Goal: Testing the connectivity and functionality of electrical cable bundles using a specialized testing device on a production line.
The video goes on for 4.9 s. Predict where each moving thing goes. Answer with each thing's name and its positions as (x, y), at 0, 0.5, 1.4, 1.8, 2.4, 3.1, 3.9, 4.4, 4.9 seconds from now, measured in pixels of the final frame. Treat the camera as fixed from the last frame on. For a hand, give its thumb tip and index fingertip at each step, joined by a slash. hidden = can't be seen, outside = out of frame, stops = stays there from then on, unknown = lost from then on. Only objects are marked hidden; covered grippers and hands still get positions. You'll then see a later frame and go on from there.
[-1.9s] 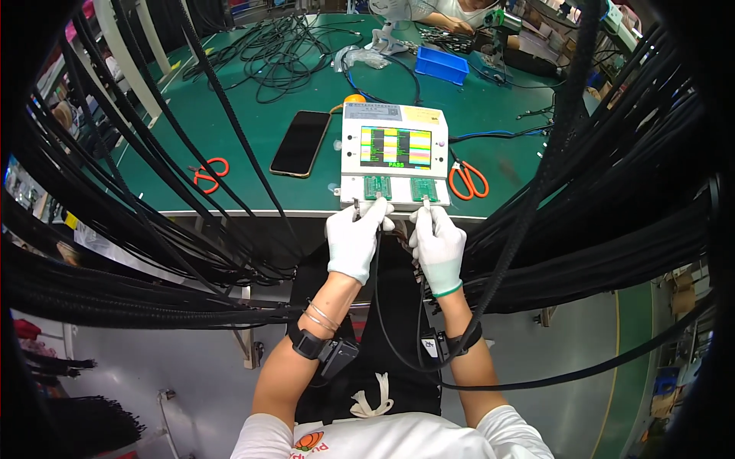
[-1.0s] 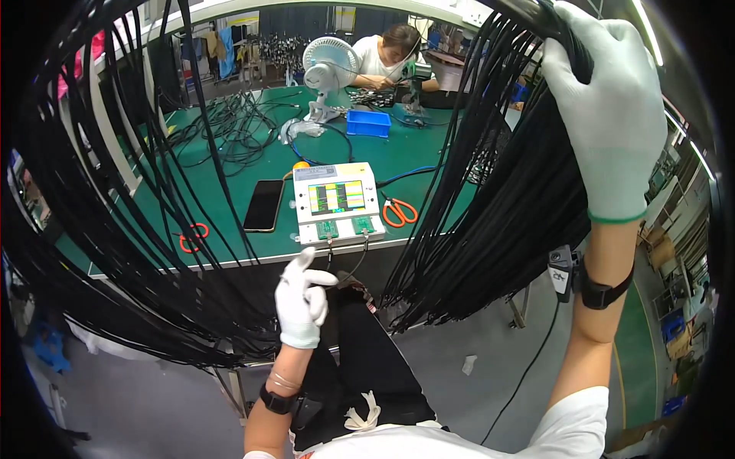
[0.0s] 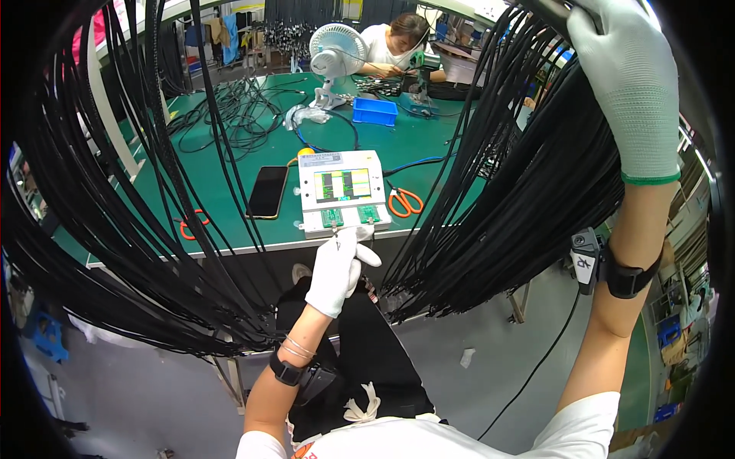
black braided cable: (276, 333) (276, 333) (276, 333) (276, 333) (234, 218) (260, 192) (233, 201) hidden hidden
black braided cable: (488, 75) (445, 99) (427, 252) (431, 262) (395, 219) (387, 226) (387, 230) (342, 209) (309, 324)
left hand: (345, 230)/(367, 231) (348, 205)/(358, 191) (369, 298)/(379, 304) (373, 312)/(371, 308) (346, 251)/(347, 259) (336, 232)/(357, 241) (325, 244)/(349, 253) (314, 289)/(313, 265) (365, 237)/(366, 217)
right hand: (554, 11)/outside (542, 21)/outside (378, 349)/(367, 347) (383, 283)/(373, 288) (369, 237)/(369, 246) (388, 250)/(376, 267) (378, 231)/(365, 242) (416, 239)/(422, 221) (602, 32)/(613, 3)

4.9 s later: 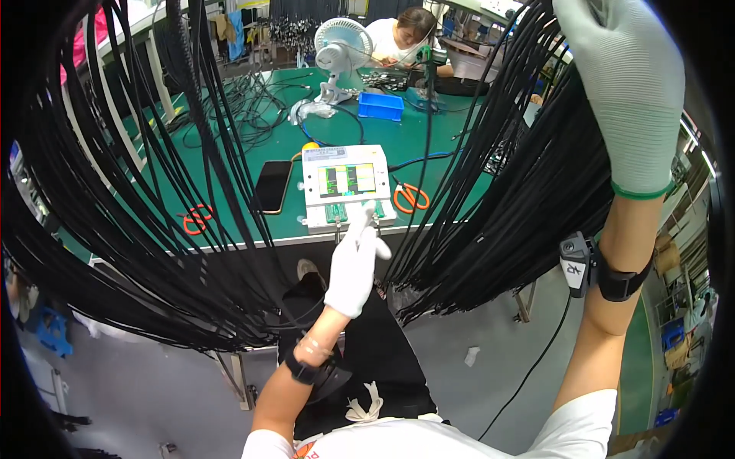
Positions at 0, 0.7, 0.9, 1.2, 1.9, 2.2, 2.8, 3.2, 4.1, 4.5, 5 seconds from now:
black braided cable: (301, 319) (301, 319) (301, 319) (301, 319) (243, 206) (247, 203) (248, 215) (244, 185) (231, 202) hidden hidden
black braided cable: (430, 126) (442, 272) (415, 266) (386, 250) (410, 236) (447, 261) (472, 258) (494, 283) (348, 260) (301, 305) (301, 305)
black braided cable: hidden hidden hidden hidden hidden hidden hidden hidden hidden (470, 99) (405, 143)
left hand: (369, 233)/(371, 212) (378, 290)/(388, 296) (382, 293)/(394, 301) (369, 285)/(368, 274) (351, 246)/(349, 249) (370, 249)/(375, 251) (338, 227)/(348, 237) (333, 223)/(341, 225) (272, 262)/(279, 238) (336, 248)/(358, 242) (368, 259)/(386, 267)

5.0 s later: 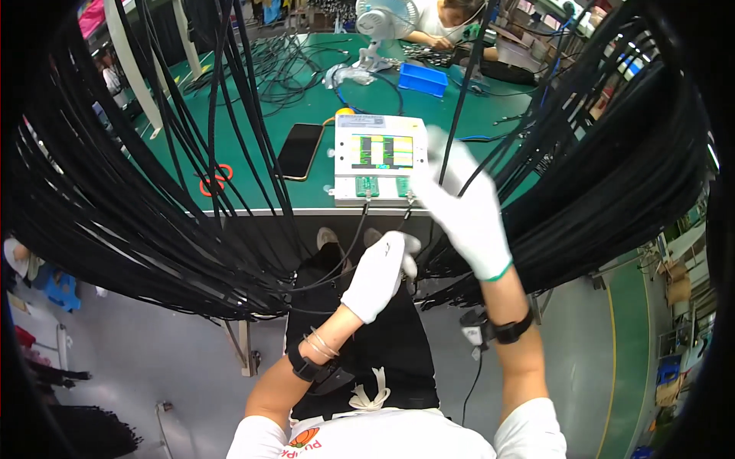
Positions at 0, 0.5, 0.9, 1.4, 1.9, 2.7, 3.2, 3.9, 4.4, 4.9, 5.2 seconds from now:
black braided cable: (316, 285) (316, 285) (316, 285) (316, 285) (267, 179) (269, 175) (290, 172) (302, 169) (302, 174) (248, 149) hidden
black braided cable: (455, 120) (476, 196) (458, 399) (517, 340) (522, 276) (539, 290) (551, 278) (469, 237) (468, 237) (372, 251) (294, 304)
left hand: (396, 241)/(414, 252) (385, 268)/(398, 282) (391, 287)/(401, 299) (408, 292)/(406, 298) (369, 195)/(387, 213) (375, 212)/(386, 218) (365, 203)/(387, 211) (350, 219)/(375, 233) (406, 303)/(407, 307) (283, 222)/(301, 203) (384, 214)/(405, 213)
right hand: (427, 183)/(418, 164) (420, 230)/(398, 250) (404, 339)/(386, 320) (405, 287)/(391, 281) (411, 199)/(401, 214) (432, 225)/(418, 228) (426, 216)/(409, 229) (411, 213)/(416, 212) (411, 209)/(416, 208) (654, 112)/(677, 109) unknown

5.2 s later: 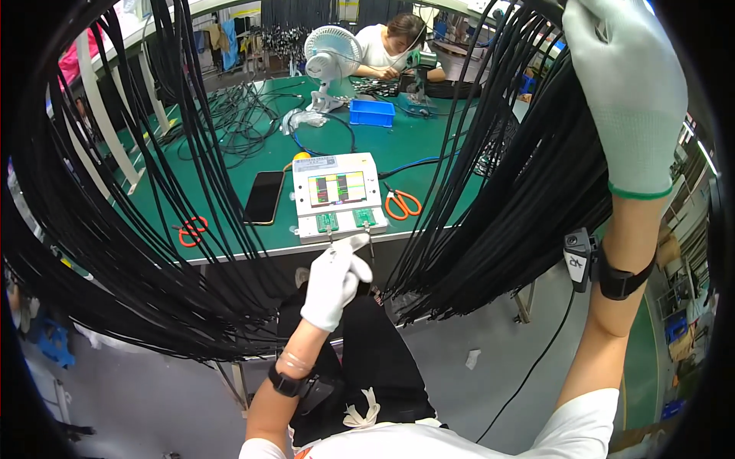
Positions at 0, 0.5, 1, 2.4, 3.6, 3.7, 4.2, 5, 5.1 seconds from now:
black braided cable: (276, 339) (276, 339) (276, 339) (240, 368) (279, 206) (274, 208) (256, 212) (252, 216) (252, 217)
black braided cable: (457, 103) (463, 106) hidden (441, 230) (474, 248) (478, 246) (507, 259) (519, 270) (522, 271)
left hand: (343, 244)/(363, 241) (376, 227)/(388, 227) (383, 221)/(396, 213) (328, 244)/(330, 247) (339, 245)/(347, 249) (339, 245)/(346, 250) (337, 240)/(346, 245) (322, 245)/(345, 254) (324, 255)/(346, 264)
right hand: (566, 7)/outside (582, 4)/outside unknown

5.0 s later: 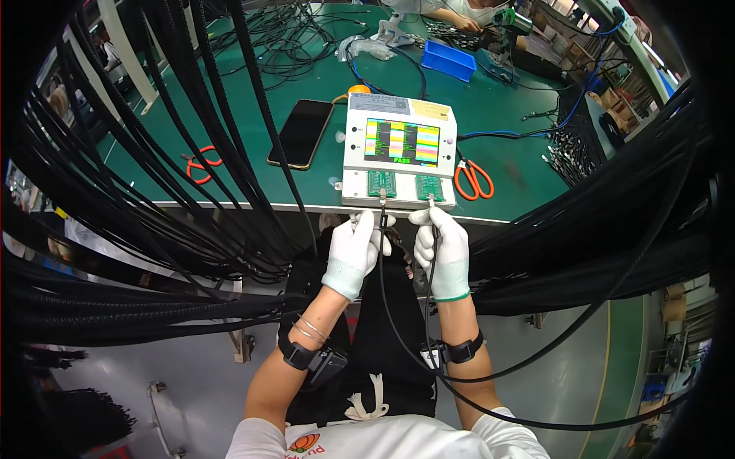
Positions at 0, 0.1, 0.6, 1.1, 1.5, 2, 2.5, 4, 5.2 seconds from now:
black braided cable: (281, 155) (282, 155) (278, 172) hidden hidden hidden hidden hidden hidden
black braided cable: (586, 316) (586, 316) (552, 302) (338, 359) (338, 359) (338, 359) (338, 359) (258, 369) (286, 218)
black braided cable: hidden hidden hidden hidden hidden (581, 148) (527, 317) (555, 306) (542, 268)
left hand: (365, 207)/(391, 222) (364, 218)/(388, 233) (450, 336)/(453, 321) (343, 216)/(370, 205) (452, 218)/(458, 204) (425, 244)/(439, 249) (421, 280)/(433, 290) (366, 224)/(376, 218) (371, 229)/(378, 224)

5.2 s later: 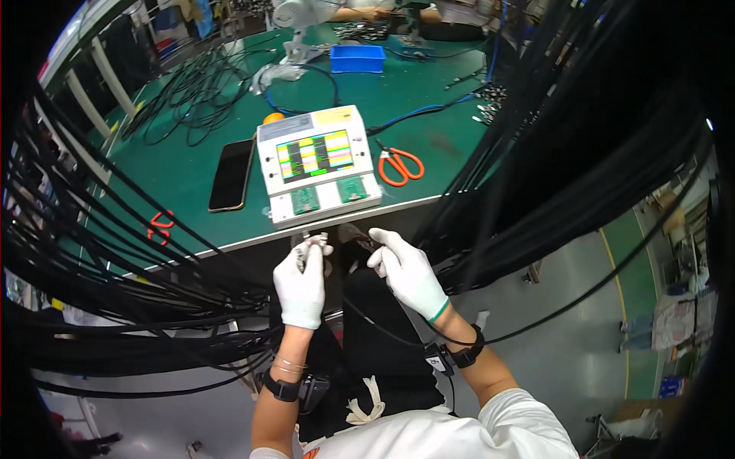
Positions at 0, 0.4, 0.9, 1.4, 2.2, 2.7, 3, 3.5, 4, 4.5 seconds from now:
black braided cable: (218, 258) (196, 217) (187, 217) (176, 214) (200, 219) (176, 235) hidden hidden hidden hidden
black braided cable: (488, 229) (477, 261) (507, 247) (502, 262) (492, 279) (324, 248) (281, 360) stops
black braided cable: hidden hidden hidden hidden hidden hidden (551, 26) (415, 104) (460, 254) (400, 220)
left hand: (315, 244)/(321, 236) (321, 229)/(333, 226) (318, 222)/(331, 224) (312, 220)/(325, 222) (382, 292)/(386, 298) (255, 264)/(253, 236) (316, 248)/(330, 230) (386, 252)/(386, 226) (376, 278)/(388, 283) (354, 285)/(347, 273)
right hand: (382, 252)/(374, 232) (377, 265)/(366, 267) (377, 263)/(362, 261) (373, 224)/(365, 235) (359, 205)/(354, 222) (624, 128)/(647, 86) unknown

